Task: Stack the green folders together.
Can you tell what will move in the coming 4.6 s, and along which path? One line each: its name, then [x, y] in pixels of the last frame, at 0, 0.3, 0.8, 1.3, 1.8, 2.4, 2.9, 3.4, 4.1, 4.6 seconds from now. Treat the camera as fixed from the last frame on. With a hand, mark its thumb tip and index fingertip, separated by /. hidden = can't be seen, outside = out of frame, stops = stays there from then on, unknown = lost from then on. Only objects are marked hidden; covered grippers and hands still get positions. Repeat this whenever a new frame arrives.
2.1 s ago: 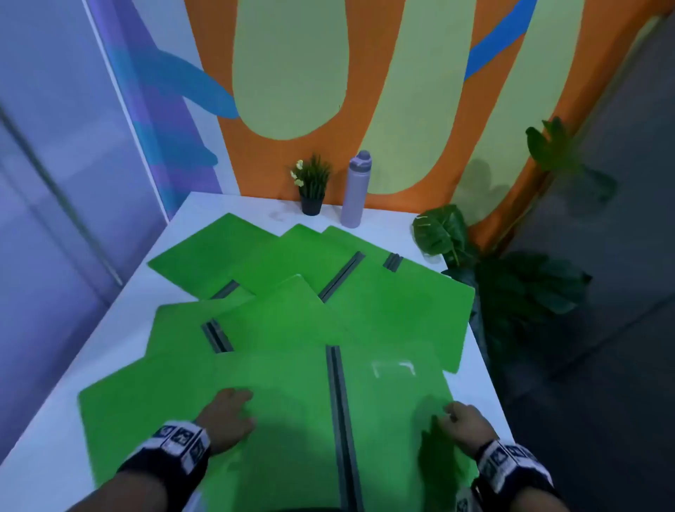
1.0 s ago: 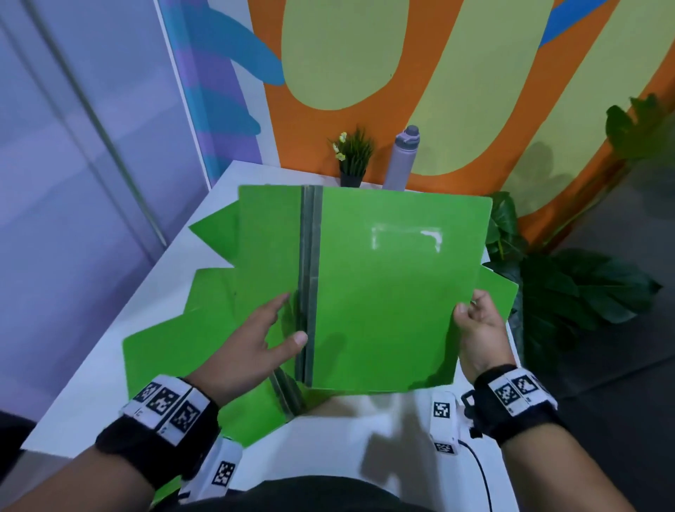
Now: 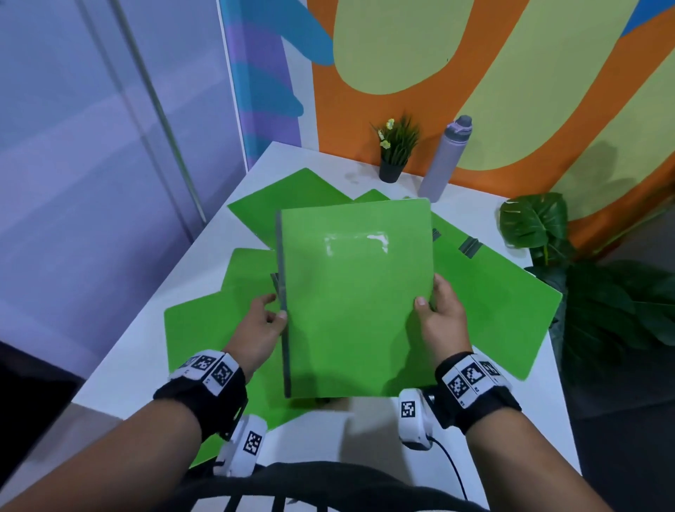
green folder with grey spine and label mark: [356, 299] [403, 332] [415, 356] [407, 307] [381, 296] [313, 336] [305, 339] [241, 251] hidden hidden
green folder with grey spine: [211, 327] [286, 328] [270, 336] [307, 281] [312, 275] hidden hidden hidden hidden hidden
green folder with grey spine: [462, 287] [462, 287] [462, 287] [462, 287] [462, 287] [462, 287] [398, 257] [415, 219] [336, 277] [430, 330]
green folder with grey spine: [251, 271] [251, 271] [251, 271] [251, 271] [251, 271] [251, 271] [251, 271] [251, 271] [251, 271] [313, 359]
left hand: [287, 312]/[278, 297] [313, 366]/[291, 336] [277, 379]/[281, 332] [251, 330]/[268, 273] [276, 339]/[286, 289] [268, 344]/[253, 330] [259, 350]/[241, 339] [198, 275]/[188, 254] [274, 284]/[274, 277] [331, 372]/[310, 369]
right hand: [416, 299]/[435, 273] [459, 328]/[473, 302] [474, 355]/[487, 333] [463, 320]/[471, 309] [430, 325]/[443, 313] [422, 341]/[425, 328] [452, 340]/[463, 329] [463, 282]/[483, 264] [397, 317]/[401, 282] [485, 338]/[499, 321]

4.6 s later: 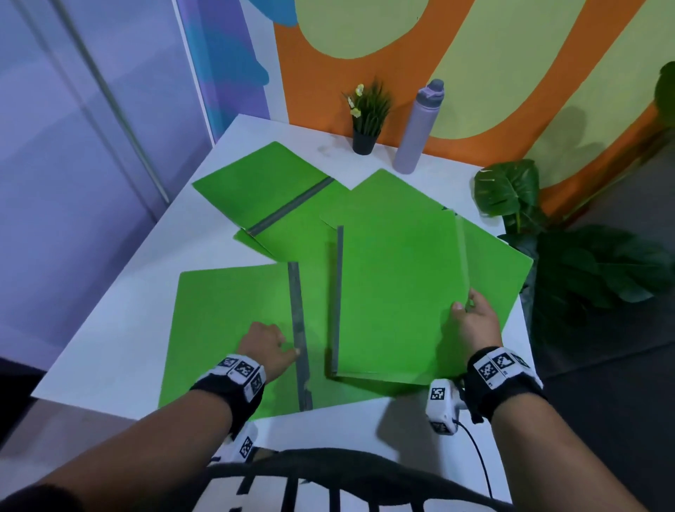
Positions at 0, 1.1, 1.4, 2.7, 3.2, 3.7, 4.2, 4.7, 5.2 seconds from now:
green folder with grey spine: [401, 301] [391, 261] [337, 280] [264, 323] [269, 323] [269, 315] [217, 227] [227, 241] hidden
green folder with grey spine: [290, 338] [268, 235] [252, 271] hidden hidden hidden hidden hidden hidden
green folder with grey spine: [406, 206] [406, 206] [406, 206] [424, 279] [433, 296] [423, 280] [450, 198] [332, 249] [344, 271]
left hand: [305, 349]/[284, 347] [212, 283]/[225, 229] [242, 315]/[234, 269] [201, 346]/[200, 318] [217, 330]/[201, 312] [209, 320]/[199, 301] [170, 257]/[149, 230] [225, 265]/[211, 242] [285, 272]/[275, 247]
right hand: [456, 306]/[470, 289] [444, 294]/[458, 273] [388, 308]/[394, 287] [378, 354]/[379, 322] [462, 371]/[501, 366] [491, 366]/[500, 370] [498, 269]/[505, 253] [399, 285]/[398, 269] [400, 306]/[416, 279]

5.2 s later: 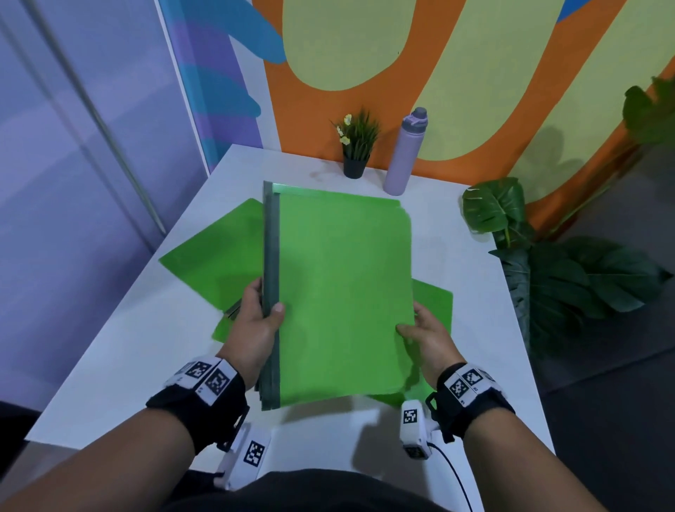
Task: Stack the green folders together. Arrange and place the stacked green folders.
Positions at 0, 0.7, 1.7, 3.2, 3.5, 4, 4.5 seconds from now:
green folder with grey spine: [340, 296] [385, 361] [371, 322] [230, 302] [203, 273] [231, 274] hidden
green folder with grey spine: [224, 259] [275, 271] [270, 330] hidden hidden hidden hidden
green folder with grey spine: [430, 304] [430, 304] [430, 304] [366, 278] [380, 257] [325, 278] [334, 275]
left hand: [282, 300]/[271, 275] [257, 320]/[244, 306] [251, 381]/[236, 365] [175, 345]/[164, 340] [150, 322]/[136, 309] [222, 323]/[221, 309] [249, 338]/[257, 311]
right hand: [397, 327]/[411, 299] [442, 367]/[448, 360] [424, 333]/[438, 328] [455, 293]/[446, 285] [434, 278]/[428, 265] [384, 287]/[381, 272] [385, 310]/[386, 288]

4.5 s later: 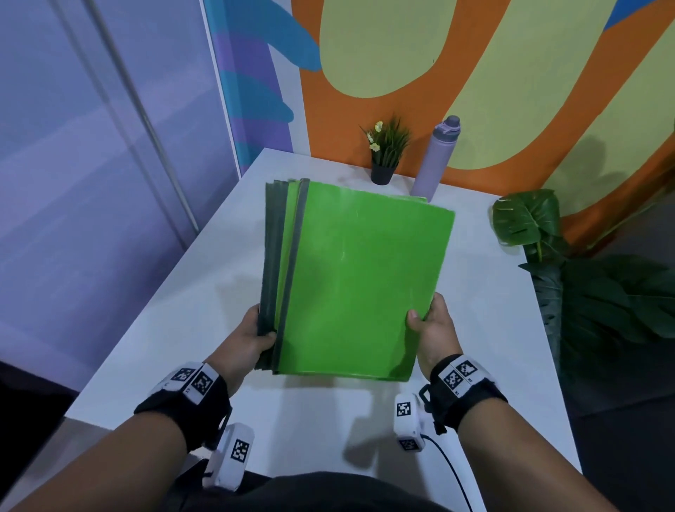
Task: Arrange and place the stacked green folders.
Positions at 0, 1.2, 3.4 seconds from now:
green folder with grey spine: [361, 280] [348, 319] [278, 224]
left hand: [274, 336]/[283, 311] [298, 330]/[282, 282] [269, 254]/[261, 260]
right hand: [409, 318]/[411, 296] [401, 337]/[407, 297] [381, 358]/[382, 351]

